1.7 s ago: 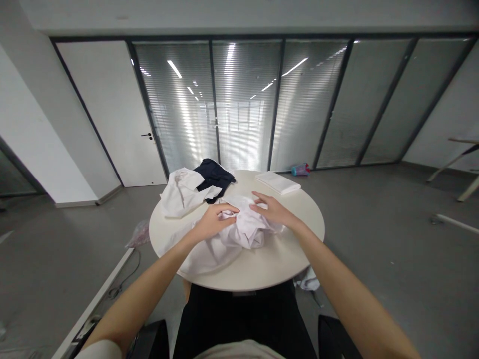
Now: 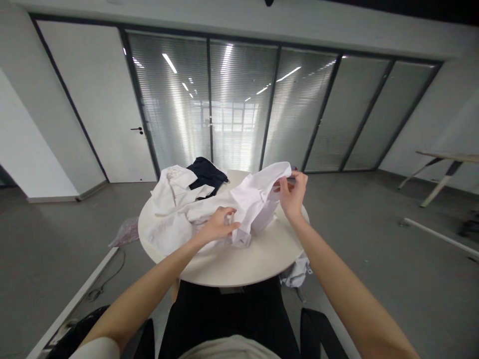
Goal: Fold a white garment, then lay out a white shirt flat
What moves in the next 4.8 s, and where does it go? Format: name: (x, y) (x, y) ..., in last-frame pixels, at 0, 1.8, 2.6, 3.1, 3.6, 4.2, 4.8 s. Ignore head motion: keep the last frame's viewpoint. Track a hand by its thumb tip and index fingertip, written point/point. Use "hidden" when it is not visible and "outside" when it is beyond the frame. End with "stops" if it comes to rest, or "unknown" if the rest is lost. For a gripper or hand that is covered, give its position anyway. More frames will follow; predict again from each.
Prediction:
white button-up shirt: (244, 207) (226, 131) (229, 243) (231, 238) (231, 236) (235, 240) (235, 237)
left hand: (239, 222)/(237, 213) (133, 64)/(136, 53) (204, 195)/(209, 181) (211, 182)/(205, 183) (222, 183)/(224, 184) (240, 194)/(239, 188) (240, 194)/(238, 188)
right hand: (281, 175)/(285, 176) outside (247, 189)/(249, 187) (242, 179)/(246, 182) (241, 181)/(243, 182) (310, 210)/(305, 215) (322, 185)/(320, 186)

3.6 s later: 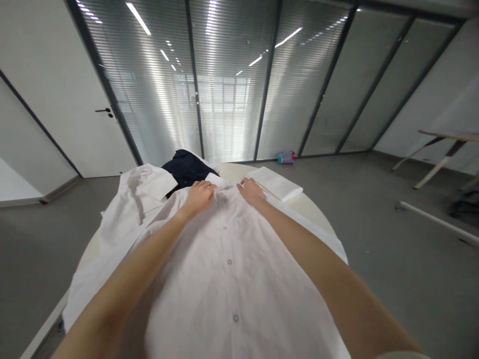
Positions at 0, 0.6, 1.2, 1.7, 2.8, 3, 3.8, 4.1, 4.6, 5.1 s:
white button-up shirt: (229, 269) (235, 275) (235, 273) (234, 269) (230, 283) (231, 282) (231, 281) (231, 284) stops
left hand: (212, 192)/(215, 191) (239, 204)/(236, 193) (238, 204)/(235, 193) (238, 204)/(234, 193) (98, 294)/(97, 289) (73, 271)/(74, 271) (88, 255)/(86, 261) (69, 248)/(58, 261) (98, 227)/(98, 216) (204, 261)/(203, 237)
right hand: (238, 185)/(241, 186) (341, 232)/(332, 237) (366, 198)/(359, 196) (324, 204)/(318, 200) (262, 217)/(262, 210) (264, 216)/(262, 211) (266, 216)/(262, 210) (266, 216)/(263, 210) (265, 217)/(263, 212) (271, 254)/(267, 235)

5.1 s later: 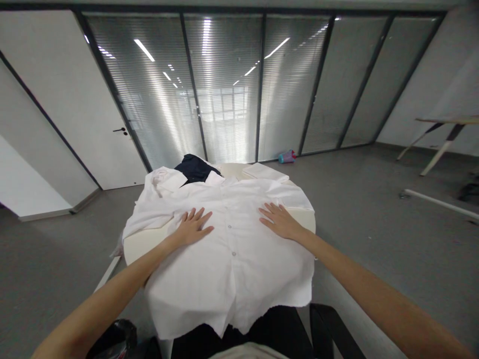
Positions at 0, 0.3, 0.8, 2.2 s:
left hand: (211, 228)/(210, 215) (203, 230)/(202, 226) (160, 315)/(162, 316) (242, 188)/(237, 185)
right hand: (260, 220)/(259, 210) (291, 227)/(293, 232) (302, 280)/(293, 277) (316, 214)/(296, 217)

